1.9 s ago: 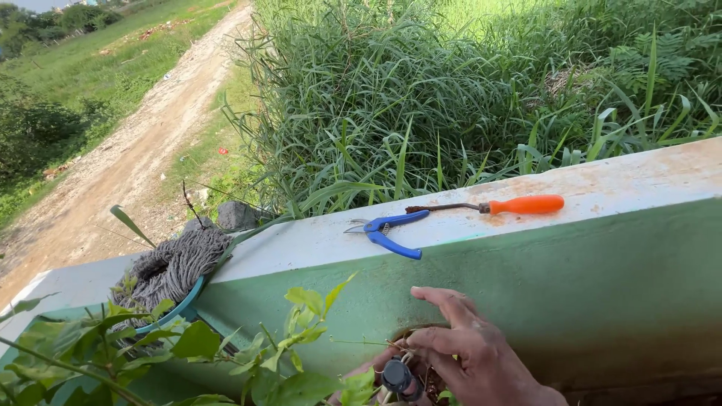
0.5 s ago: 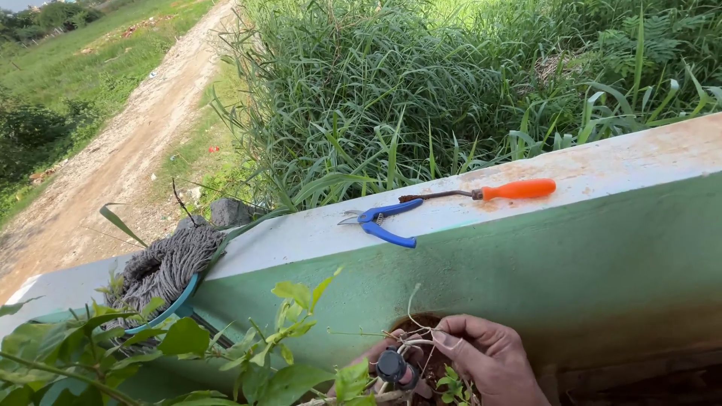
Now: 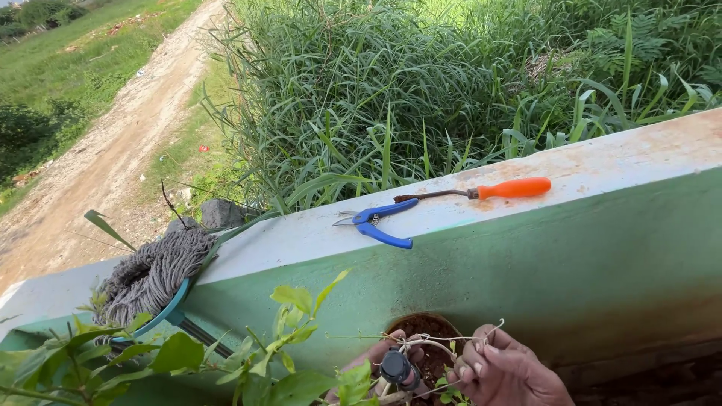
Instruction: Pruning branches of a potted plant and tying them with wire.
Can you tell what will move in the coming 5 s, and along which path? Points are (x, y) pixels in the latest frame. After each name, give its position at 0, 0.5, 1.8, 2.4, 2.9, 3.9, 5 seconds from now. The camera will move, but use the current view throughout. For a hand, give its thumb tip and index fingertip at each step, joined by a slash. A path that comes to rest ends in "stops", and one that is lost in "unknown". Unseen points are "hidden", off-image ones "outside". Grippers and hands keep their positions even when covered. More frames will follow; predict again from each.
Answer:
thin white tying wire: (472, 338) (541, 344) (509, 314) (526, 340) (512, 270) (342, 284) (390, 288)
leafy potted plant: hidden (268, 365) (231, 393) (245, 355) (253, 375) (230, 374) (276, 356)
right hand: (496, 343)/(482, 346) (556, 364)/(544, 362) (524, 320)/(513, 321) (541, 353)/(531, 354) (532, 270)/(524, 269) (348, 259)/(354, 256) (409, 279)/(398, 280)

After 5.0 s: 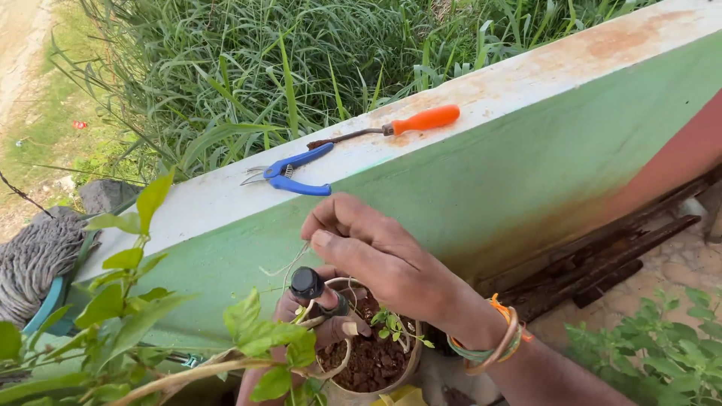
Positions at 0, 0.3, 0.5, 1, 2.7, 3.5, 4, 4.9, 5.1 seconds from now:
thin white tying wire: (299, 255) (304, 263) (300, 272) (293, 269) (392, 224) (356, 226) hidden hidden (377, 291)
leafy potted plant: (180, 361) (172, 364) (179, 366) (156, 369) (177, 384) outside outside (11, 376) outside
left hand: (348, 324)/(332, 294) (319, 308)/(333, 278) (349, 332)/(336, 284) (353, 325)/(334, 288) outside/(305, 366) (356, 257)/(360, 259) (325, 239)/(324, 249) (353, 308)/(352, 307) (346, 314)/(349, 304)
right hand: (318, 240)/(307, 244) (323, 275)/(315, 255) (298, 301)/(290, 268) (309, 259)/(298, 243) (383, 170)/(372, 178) (342, 181)/(331, 185) (333, 301)/(333, 284) (347, 274)/(352, 248) (354, 291)/(345, 270)

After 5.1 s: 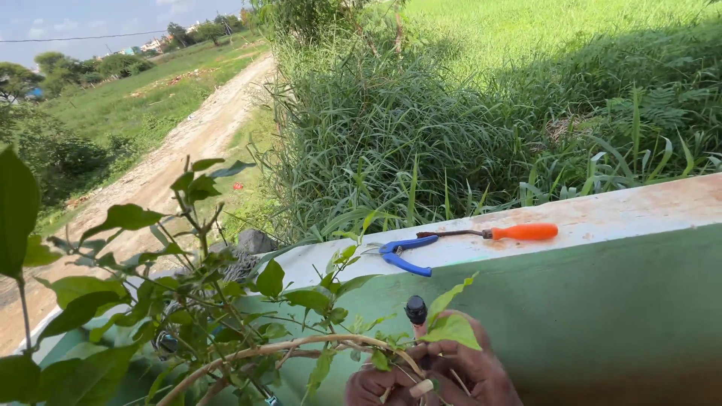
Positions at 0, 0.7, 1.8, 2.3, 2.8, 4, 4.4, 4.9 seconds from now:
thin white tying wire: (457, 381) (432, 393) (466, 341) (465, 348) (441, 335) hidden hidden hidden
leafy potted plant: (237, 333) (242, 337) (262, 341) (269, 342) (268, 348) (273, 343) (258, 342) (246, 343)
right hand: (436, 374)/(431, 351) (444, 366)/(445, 347) (492, 326)/(488, 324) (483, 337)/(471, 343) (456, 323)/(451, 330) (428, 384)/(436, 359) (421, 377)/(431, 346) (408, 377)/(422, 337)

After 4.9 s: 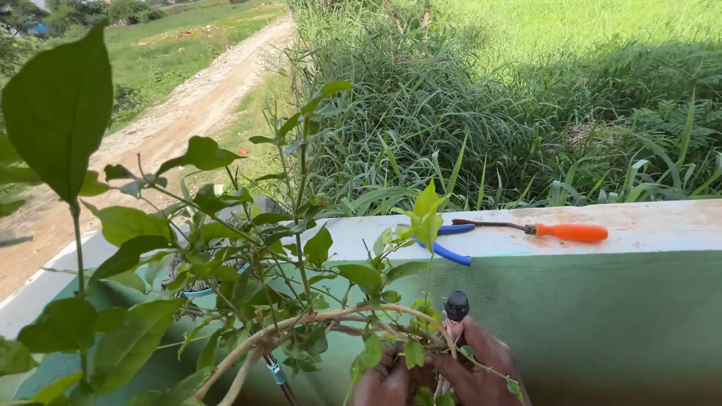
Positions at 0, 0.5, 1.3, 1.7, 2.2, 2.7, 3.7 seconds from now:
thin white tying wire: hidden hidden (469, 365) (448, 346) (455, 337) (445, 336) (444, 337)
leafy potted plant: (276, 304) (277, 305) (254, 345) (250, 313) (263, 283) (260, 279) (258, 301)
left hand: (408, 359)/(412, 345) (431, 371)/(430, 355) (419, 403)/(429, 388) (426, 401)/(425, 387) (435, 340)/(431, 317) (428, 336)/(424, 314) (430, 355)/(421, 328)
right hand: (433, 353)/(450, 315) (444, 348)/(452, 325) (457, 391)/(441, 400) (426, 375)/(423, 384) (427, 369)/(418, 368) (443, 349)/(431, 349) (456, 335)/(443, 339)

